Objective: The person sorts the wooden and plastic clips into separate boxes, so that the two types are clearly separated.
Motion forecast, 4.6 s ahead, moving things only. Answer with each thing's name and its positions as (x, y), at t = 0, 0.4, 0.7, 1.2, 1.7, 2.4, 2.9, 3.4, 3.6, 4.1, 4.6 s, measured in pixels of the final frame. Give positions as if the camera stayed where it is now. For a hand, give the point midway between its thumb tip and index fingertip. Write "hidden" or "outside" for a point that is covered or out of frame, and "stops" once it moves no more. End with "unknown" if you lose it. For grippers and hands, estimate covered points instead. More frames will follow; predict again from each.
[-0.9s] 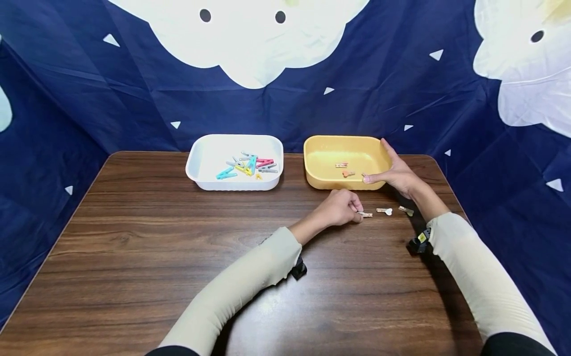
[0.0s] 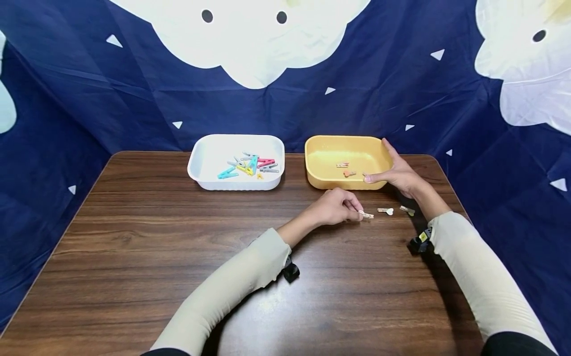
yellow plastic box: (349, 162) (349, 162) (351, 162) (358, 163) (363, 162) stops
small pale wooden clip: (367, 215) (365, 213) (361, 211) (360, 209) (361, 198) (350, 163) (346, 170) stops
left hand: (355, 217) (353, 216) (351, 214) (348, 212) (349, 200) (341, 166) (347, 166) (363, 186) (362, 193) (365, 209) (366, 216)
right hand: (369, 157) (369, 157) (371, 157) (379, 158) stops

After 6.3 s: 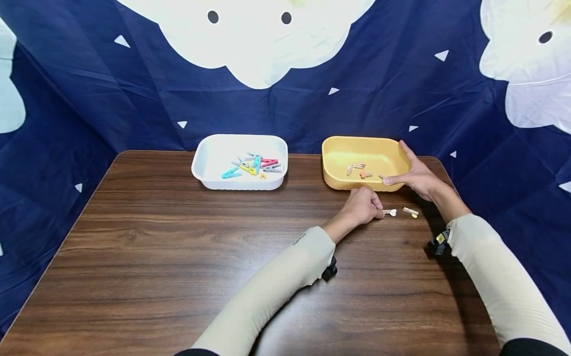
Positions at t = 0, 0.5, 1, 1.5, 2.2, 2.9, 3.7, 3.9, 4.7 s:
wooden clip with white heart: (390, 212) (388, 216) (385, 209) (383, 209) (382, 203) (383, 186) (370, 154) (370, 151) (355, 156)
left hand: (377, 214) (375, 216) (372, 210) (370, 209) (370, 203) (370, 184) (358, 154) (358, 151) (372, 166)

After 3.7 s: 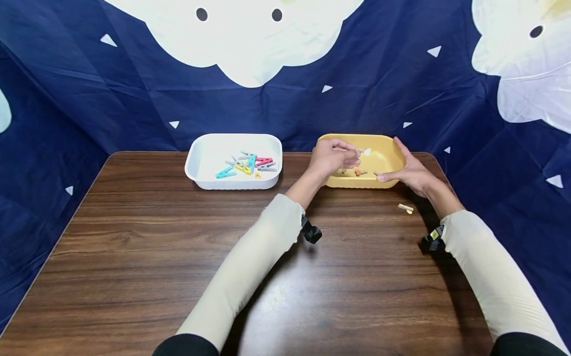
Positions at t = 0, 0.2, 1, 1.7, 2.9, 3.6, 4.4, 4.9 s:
wooden clip with white heart: (364, 151) (365, 148) (350, 153) (337, 157) stops
left hand: (352, 152) (353, 149) (366, 163) (380, 201) (392, 206) (395, 207) (395, 213) (391, 214)

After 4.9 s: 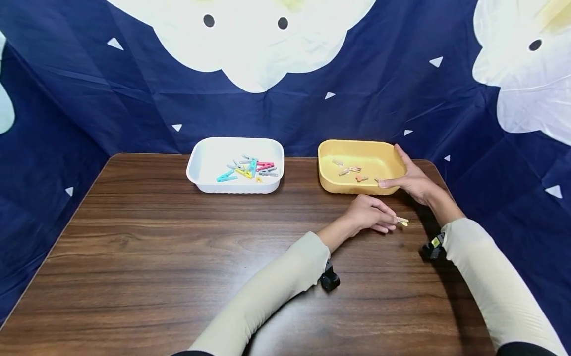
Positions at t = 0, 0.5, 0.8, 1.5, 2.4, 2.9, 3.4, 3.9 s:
wooden clip with yellow heart: (401, 221) (396, 216) (394, 208) (364, 161) hidden hidden (346, 178) (346, 178)
left hand: (391, 220) (385, 215) (381, 206) (354, 162) (357, 161) (353, 165) (334, 156) (302, 138)
right hand: (382, 163) (382, 163) (382, 163) (382, 163) (382, 163) (384, 163) (391, 154) (398, 143)

